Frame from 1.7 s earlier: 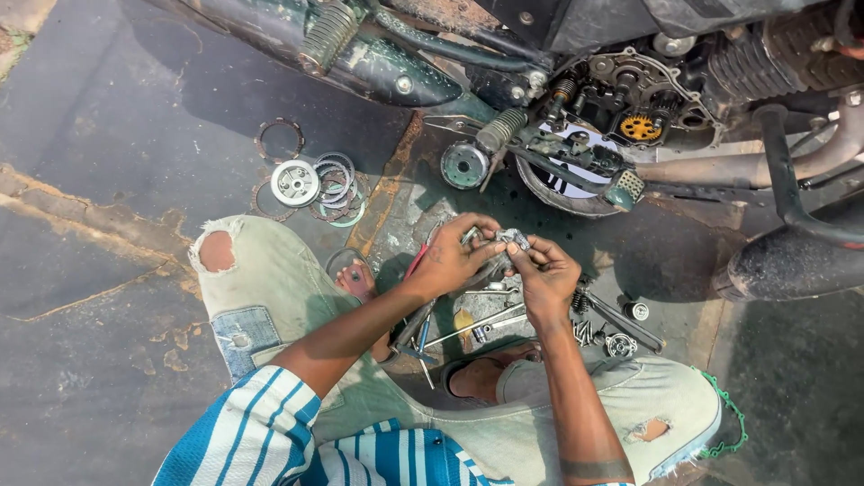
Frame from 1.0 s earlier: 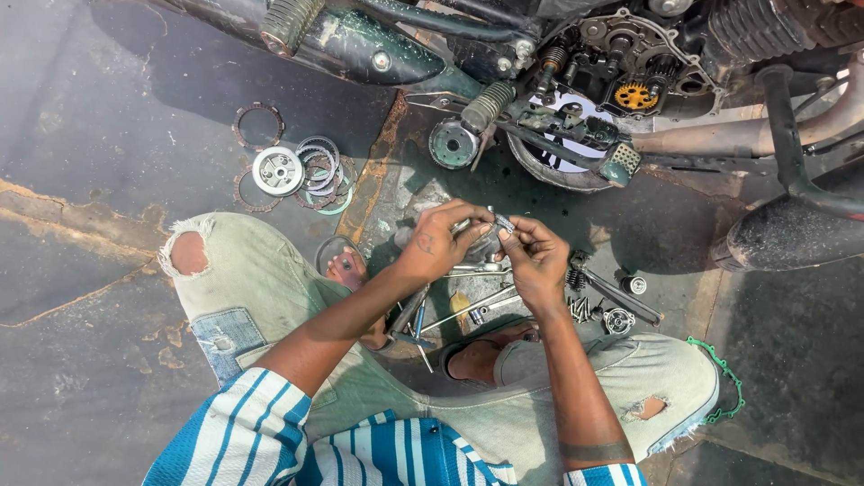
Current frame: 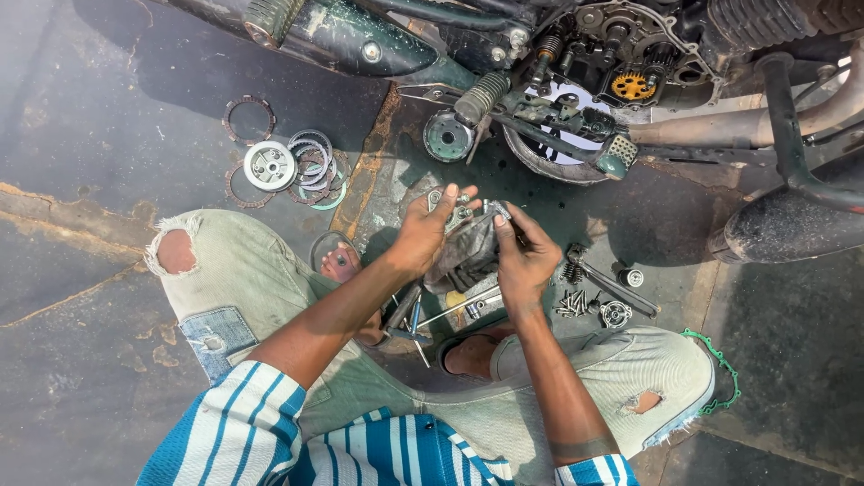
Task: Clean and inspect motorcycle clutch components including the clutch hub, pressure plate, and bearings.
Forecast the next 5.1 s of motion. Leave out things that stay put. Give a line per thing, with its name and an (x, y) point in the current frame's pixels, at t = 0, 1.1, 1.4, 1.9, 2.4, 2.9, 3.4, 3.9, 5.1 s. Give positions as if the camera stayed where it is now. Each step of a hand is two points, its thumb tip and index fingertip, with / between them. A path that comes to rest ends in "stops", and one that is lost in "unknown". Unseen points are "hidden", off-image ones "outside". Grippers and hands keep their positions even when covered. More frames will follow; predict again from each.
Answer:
grey cleaning rag: (470, 248) (500, 244) (489, 249) (468, 201) (453, 272) (485, 239) (476, 258) (487, 266) (479, 250)
triangular metal plate with bearing: (443, 207) (462, 228) (456, 220) (449, 217) (450, 219) (453, 223) stops
small silver metal clutch piece: (464, 212) (481, 217) (491, 211) (487, 211) (484, 211) (498, 216) (489, 215) (496, 219) hidden
left hand: (451, 187)/(469, 191) (470, 198)/(487, 211) (486, 221)/(490, 221) (475, 216)/(480, 218) (477, 220)/(479, 226) (496, 233)/(499, 216) (484, 224)/(491, 207) (490, 234)/(496, 210) (482, 223)/(489, 230)
right hand: (497, 220)/(504, 203) (517, 220)/(526, 206) (501, 225)/(508, 213) (496, 226)/(486, 212) (487, 242)/(486, 224) (502, 224)/(503, 206) (496, 223)/(499, 207) (504, 221)/(502, 214) (494, 218)/(492, 218)

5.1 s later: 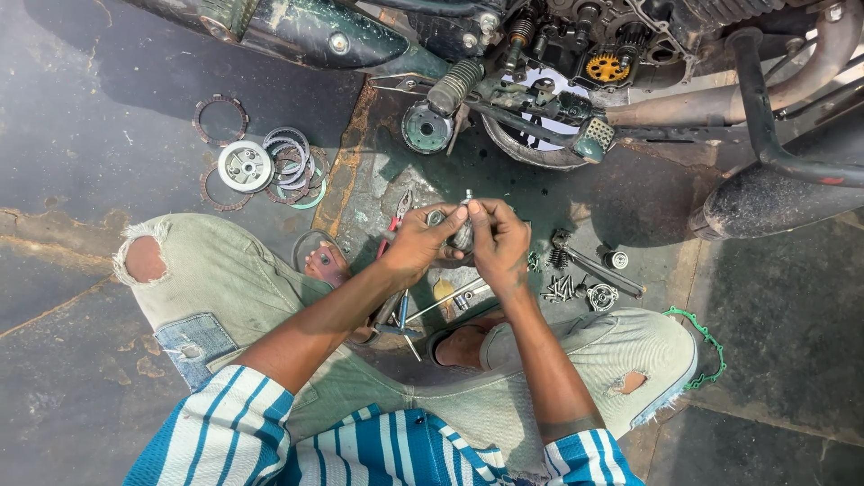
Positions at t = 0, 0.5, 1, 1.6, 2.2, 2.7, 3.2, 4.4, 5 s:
grey cleaning rag: (460, 240) (495, 240) (452, 249) (446, 262) (470, 239) (446, 252) (487, 208) (477, 231) (463, 218)
triangular metal plate with bearing: (437, 219) (429, 214) (439, 203) (438, 206) (438, 209) (414, 201) (444, 224) (420, 198) hidden
small silver metal clutch piece: hidden hidden hidden (459, 203) (465, 200) (455, 198) (472, 225) (460, 190) hidden
left hand: (461, 212)/(470, 219) (428, 180)/(436, 194) (444, 190)/(460, 186) (454, 198)/(463, 207) (467, 210)/(466, 211) (448, 200)/(443, 198) (470, 229)/(475, 210) (448, 190)/(454, 194) (330, 168)/(337, 173)
right hand: (473, 207)/(471, 206) (534, 199)/(529, 191) (433, 238)/(436, 218) (454, 229)/(458, 215) (494, 204)/(498, 194) (499, 215)/(483, 210) (488, 219)/(490, 206) (503, 201)/(496, 193) (502, 206)/(492, 194)

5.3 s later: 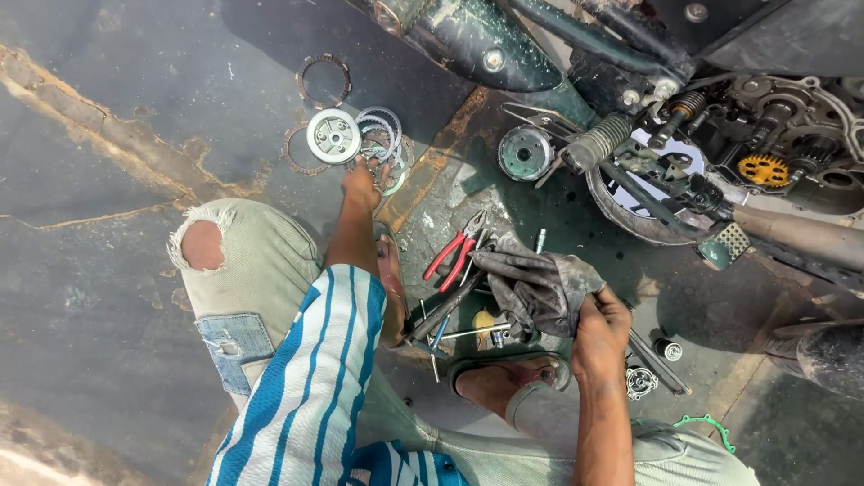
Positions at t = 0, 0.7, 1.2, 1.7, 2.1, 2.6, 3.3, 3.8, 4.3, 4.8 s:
grey cleaning rag: (537, 289) (539, 303) (585, 306) (577, 314) (617, 316) (615, 356) (578, 307) (626, 318) (609, 329) (590, 283)
triangular metal plate with bearing: hidden (506, 242) (527, 275) (548, 309) (566, 336) (560, 289) (614, 305) (656, 317) (720, 358) (686, 339)
left hand: (397, 176)/(412, 183) (494, 202)/(543, 213) (562, 306)/(574, 310) (563, 316)/(581, 311) (544, 295)/(578, 314) (551, 249)/(583, 257) (577, 349)/(573, 274) (524, 308)/(493, 289) (449, 240)/(498, 232) (610, 321)/(607, 282)
right hand: (580, 294)/(572, 278) (566, 308)/(586, 280) (602, 307)/(591, 312) (593, 308)/(581, 304) (661, 312)/(634, 286) (602, 375)/(609, 305) (621, 318)/(593, 272) (712, 369)/(693, 315) (785, 426)/(771, 346) (743, 394)/(730, 323)

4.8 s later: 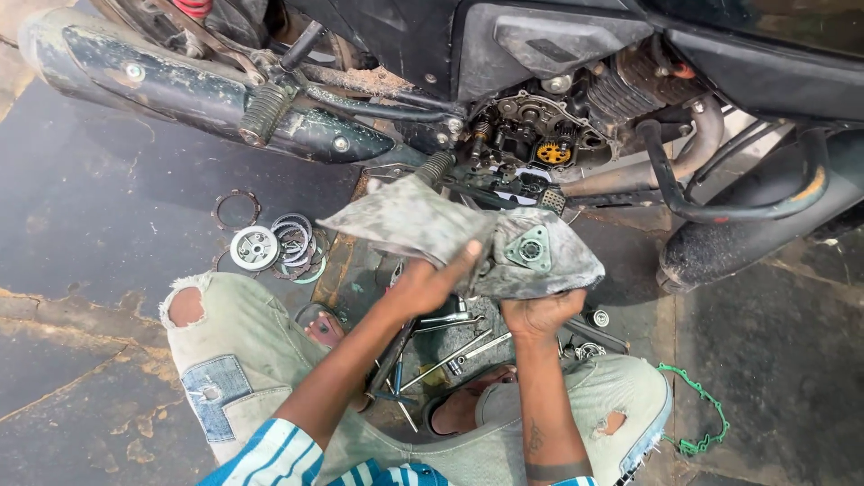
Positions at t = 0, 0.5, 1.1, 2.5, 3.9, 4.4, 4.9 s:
grey cleaning rag: (452, 236) (464, 282) (438, 259) (439, 271) (463, 280) (448, 278) (445, 275)
triangular metal plate with bearing: (531, 250) (515, 264) (494, 244) (485, 250) (497, 264) (489, 270) (490, 254)
left hand: (465, 249)/(472, 237) (506, 322)/(482, 306) (484, 303)/(469, 297) (475, 303)/(475, 286) (481, 301)/(483, 298) (479, 307)/(476, 307) (483, 303)/(482, 288)
right hand: (577, 268)/(552, 228) (519, 271)/(498, 258) (485, 285)/(482, 290) (487, 278)/(480, 271) (503, 275)/(488, 266) (488, 268)/(486, 269) (506, 265)/(487, 269)

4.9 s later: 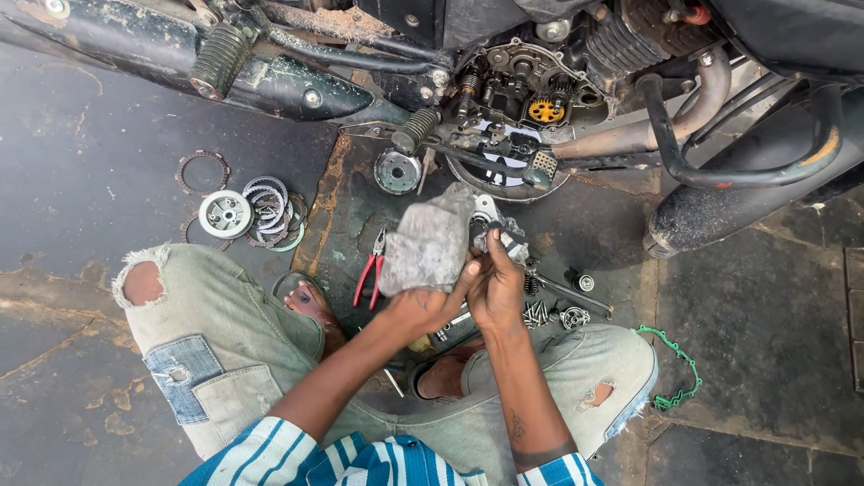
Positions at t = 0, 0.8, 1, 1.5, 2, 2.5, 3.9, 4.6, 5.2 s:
grey cleaning rag: (435, 243) (423, 240) (435, 252) (430, 246) (437, 248) (483, 254) (442, 233) (426, 272) (422, 251)
triangular metal plate with bearing: (483, 220) (478, 223) (491, 217) (487, 214) (515, 210) (495, 214) (426, 228) (399, 224) (416, 217)
left hand: (476, 274)/(475, 257) (468, 270)/(463, 252) (479, 284)/(475, 260) (472, 275)/(475, 258) (458, 258)/(454, 256) (433, 212)/(437, 192) (410, 211)/(428, 215) (381, 200)/(417, 204) (394, 205)/(420, 228)
right hand: (500, 232)/(480, 236) (487, 231)/(491, 219) (498, 229)/(490, 227) (489, 228)/(493, 224) (520, 231)/(517, 224) (502, 241)/(516, 223) (424, 245)/(428, 235) (448, 264)/(448, 247) (436, 252)/(427, 238)

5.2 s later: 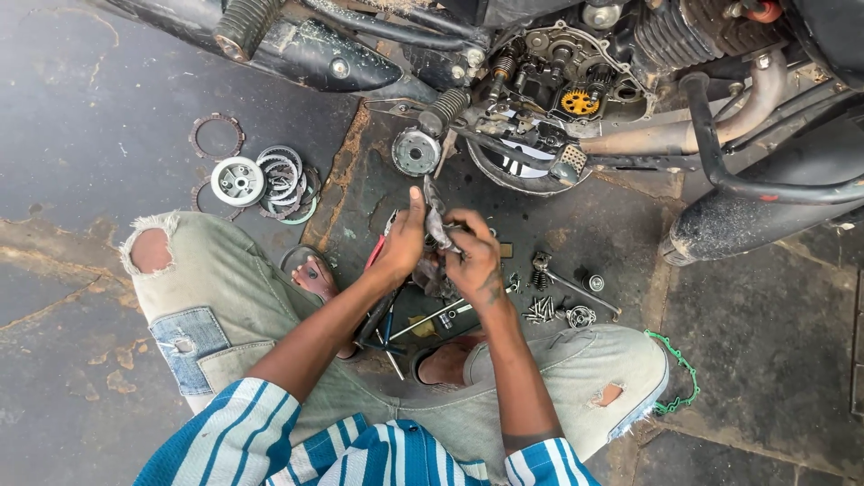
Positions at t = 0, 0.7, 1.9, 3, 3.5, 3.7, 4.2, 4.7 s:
grey cleaning rag: (436, 240) (451, 231) (432, 274) (451, 267) (447, 264) (445, 267) (442, 274) (428, 283)
triangular metal plate with bearing: (431, 205) (439, 222) (432, 224) (451, 227) (454, 227) (466, 217) (461, 225) (430, 248)
left hand: (410, 190)/(433, 216) (427, 193)/(439, 203) (425, 189)/(453, 200) (433, 197)/(466, 204) (453, 208)/(447, 207) (471, 230)/(457, 213) (456, 225)/(455, 210) (436, 205)/(471, 229)
right hand: (450, 243)/(442, 228) (458, 235)/(452, 223) (428, 242)/(437, 224) (462, 229)/(473, 219) (455, 233)/(471, 212) (453, 237)/(468, 210) (459, 231)/(462, 212) (434, 251)/(427, 233)

